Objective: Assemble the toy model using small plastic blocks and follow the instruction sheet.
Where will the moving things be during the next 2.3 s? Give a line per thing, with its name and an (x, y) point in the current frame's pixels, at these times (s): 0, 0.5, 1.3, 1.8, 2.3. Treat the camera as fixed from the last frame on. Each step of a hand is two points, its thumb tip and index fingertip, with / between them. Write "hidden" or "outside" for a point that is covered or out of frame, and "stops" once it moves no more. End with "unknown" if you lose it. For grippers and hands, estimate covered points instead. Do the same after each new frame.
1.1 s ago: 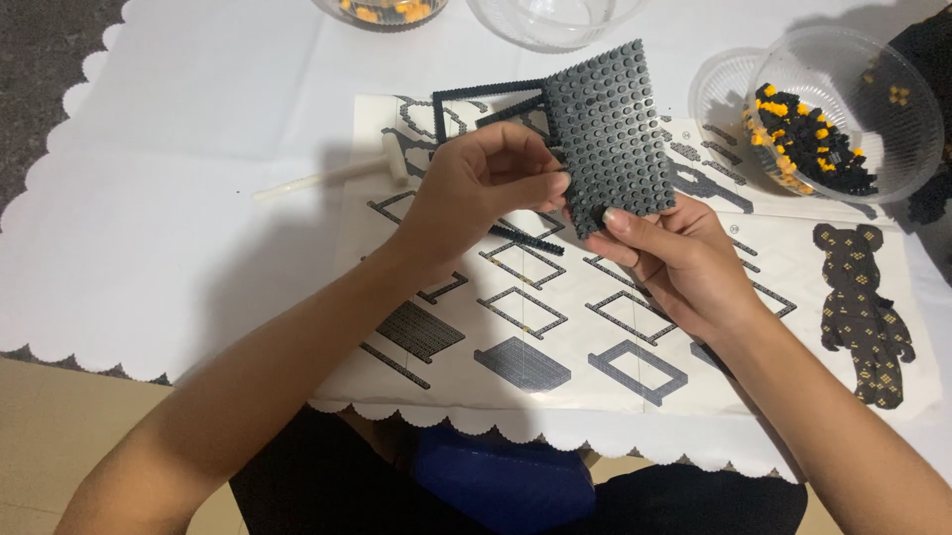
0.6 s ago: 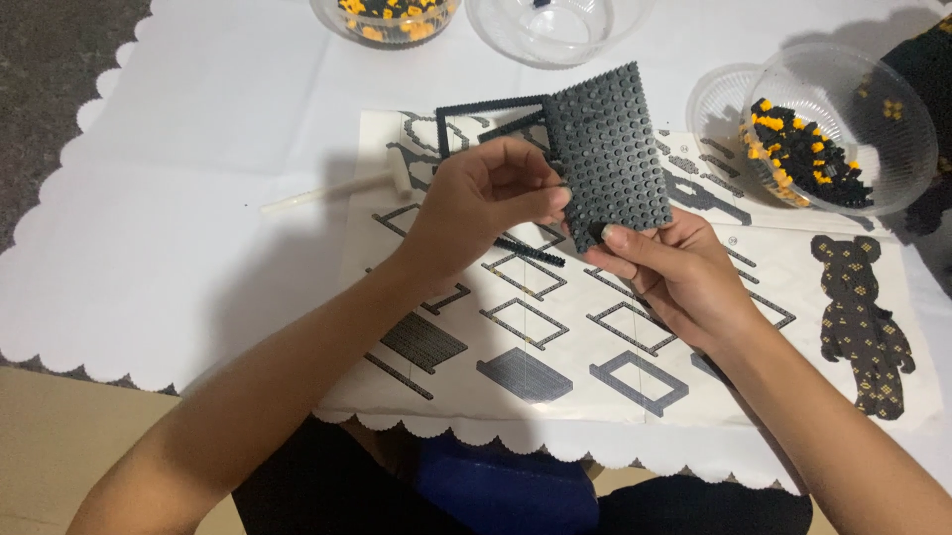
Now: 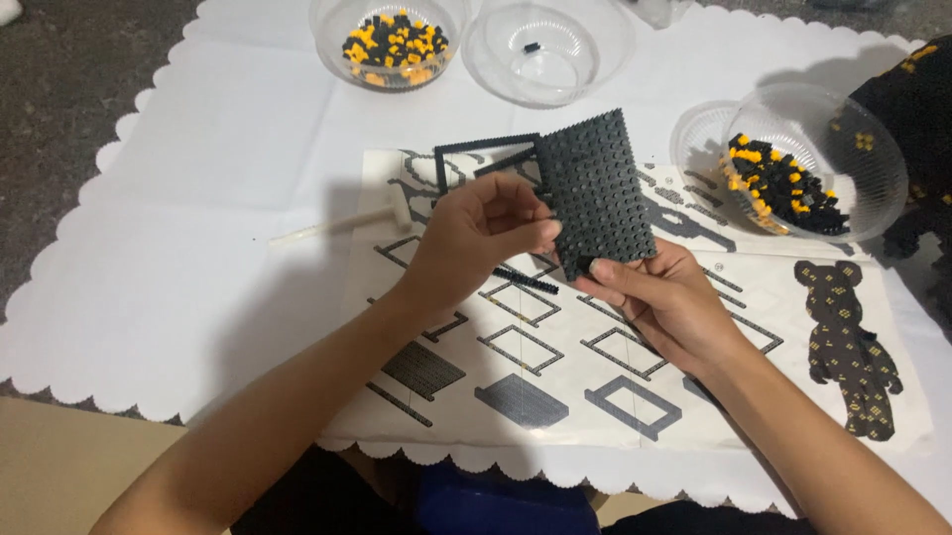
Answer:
black studded block plate: (595, 193) (594, 202) (591, 208) (596, 213) (591, 216)
left hand: (552, 229)/(541, 209) (554, 238)/(538, 214) (552, 250)/(530, 236) (562, 270)/(547, 249) (562, 275)/(549, 251)
right hand: (602, 272)/(590, 252) (594, 274)/(582, 252) (590, 277)/(578, 259) (559, 284)/(587, 236) (568, 294)/(595, 237)

